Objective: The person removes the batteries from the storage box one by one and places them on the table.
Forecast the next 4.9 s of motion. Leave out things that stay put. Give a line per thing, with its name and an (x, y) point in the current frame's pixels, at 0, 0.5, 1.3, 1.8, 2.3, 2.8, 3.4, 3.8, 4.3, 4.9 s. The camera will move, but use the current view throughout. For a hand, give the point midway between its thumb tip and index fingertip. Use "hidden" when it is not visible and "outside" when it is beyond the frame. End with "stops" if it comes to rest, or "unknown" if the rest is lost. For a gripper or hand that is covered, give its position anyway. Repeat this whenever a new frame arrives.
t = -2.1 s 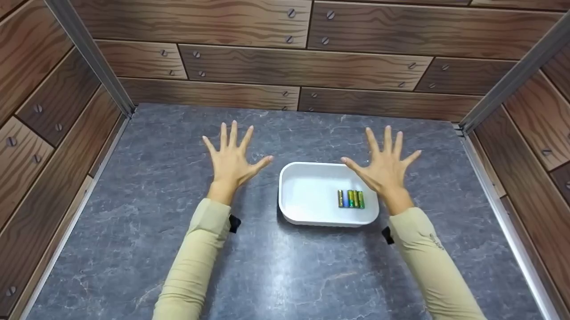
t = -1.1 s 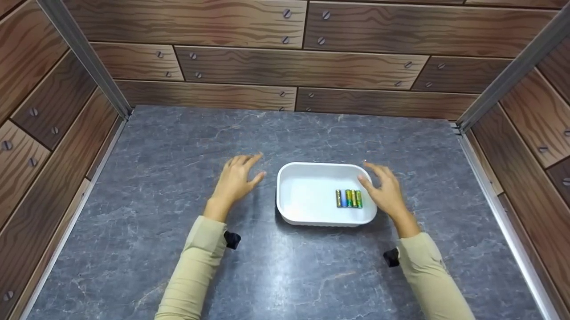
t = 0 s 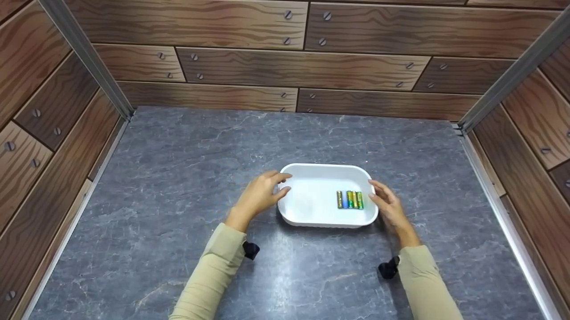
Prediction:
black and gold battery: (339, 199) (339, 199) (339, 199) (339, 199) (340, 199) (339, 199) (335, 193) (327, 191) (313, 189) (297, 186)
left hand: (300, 186) (324, 193) (342, 202) (345, 202) (345, 204) (346, 203) (342, 198) (335, 196) (322, 194) (305, 191)

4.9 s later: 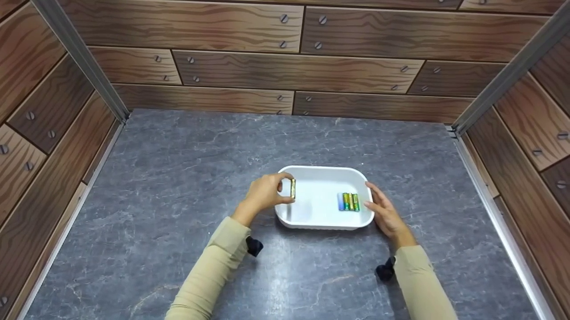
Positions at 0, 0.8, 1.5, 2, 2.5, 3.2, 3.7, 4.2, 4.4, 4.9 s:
black and gold battery: (293, 188) (273, 189) (264, 193) (259, 196) stops
left hand: (302, 194) (284, 194) (274, 199) (270, 202) (271, 199) (287, 192) (307, 193) (324, 198) (331, 201) (340, 203)

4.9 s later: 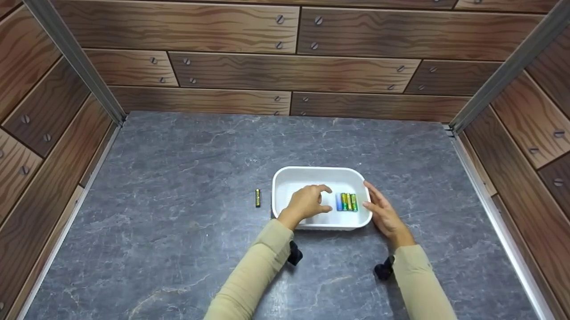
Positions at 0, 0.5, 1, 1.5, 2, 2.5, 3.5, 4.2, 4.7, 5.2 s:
blue battery: (338, 202) (338, 202) (338, 201) (338, 202) (338, 199) (336, 194) (323, 187) (307, 185) (293, 188) (280, 189)
left hand: (338, 204) (346, 204) (347, 205) (346, 205) (346, 203) (344, 198) (332, 192) (317, 190) (303, 191) (291, 193)

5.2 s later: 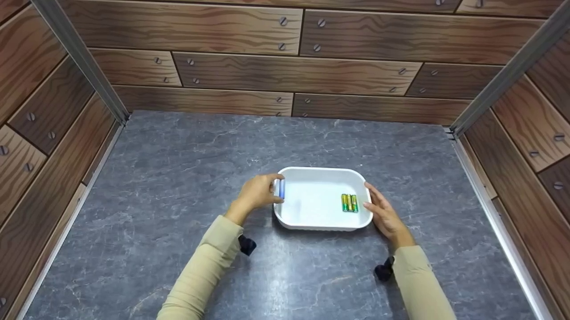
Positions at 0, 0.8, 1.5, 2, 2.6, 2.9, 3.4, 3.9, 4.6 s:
blue battery: (281, 189) (267, 196) (255, 199) (251, 199) stops
left hand: (293, 193) (278, 199) (267, 204) (262, 203) (261, 202) (262, 201) (269, 195) (284, 192) (311, 200)

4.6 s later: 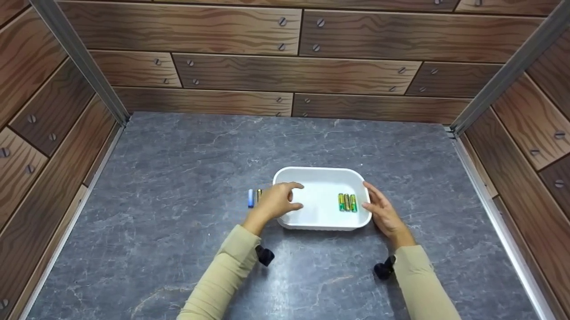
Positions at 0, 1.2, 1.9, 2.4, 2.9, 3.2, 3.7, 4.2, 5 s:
green and gold battery: (341, 202) (341, 202) (343, 202) (344, 202) (341, 201) (338, 198) (332, 194) (321, 189) (294, 187)
left hand: (311, 200) (345, 203) (348, 205) (348, 207) (347, 205) (344, 202) (339, 198) (329, 194) (303, 192)

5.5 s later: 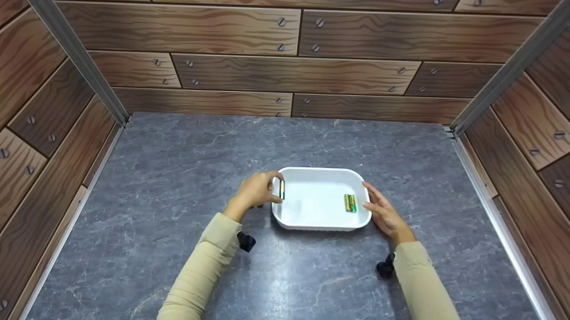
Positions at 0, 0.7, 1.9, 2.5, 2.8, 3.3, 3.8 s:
green and gold battery: (282, 189) (263, 192) (241, 198) stops
left hand: (292, 195) (273, 197) (252, 203) (250, 203) (251, 200) (264, 194) (279, 192)

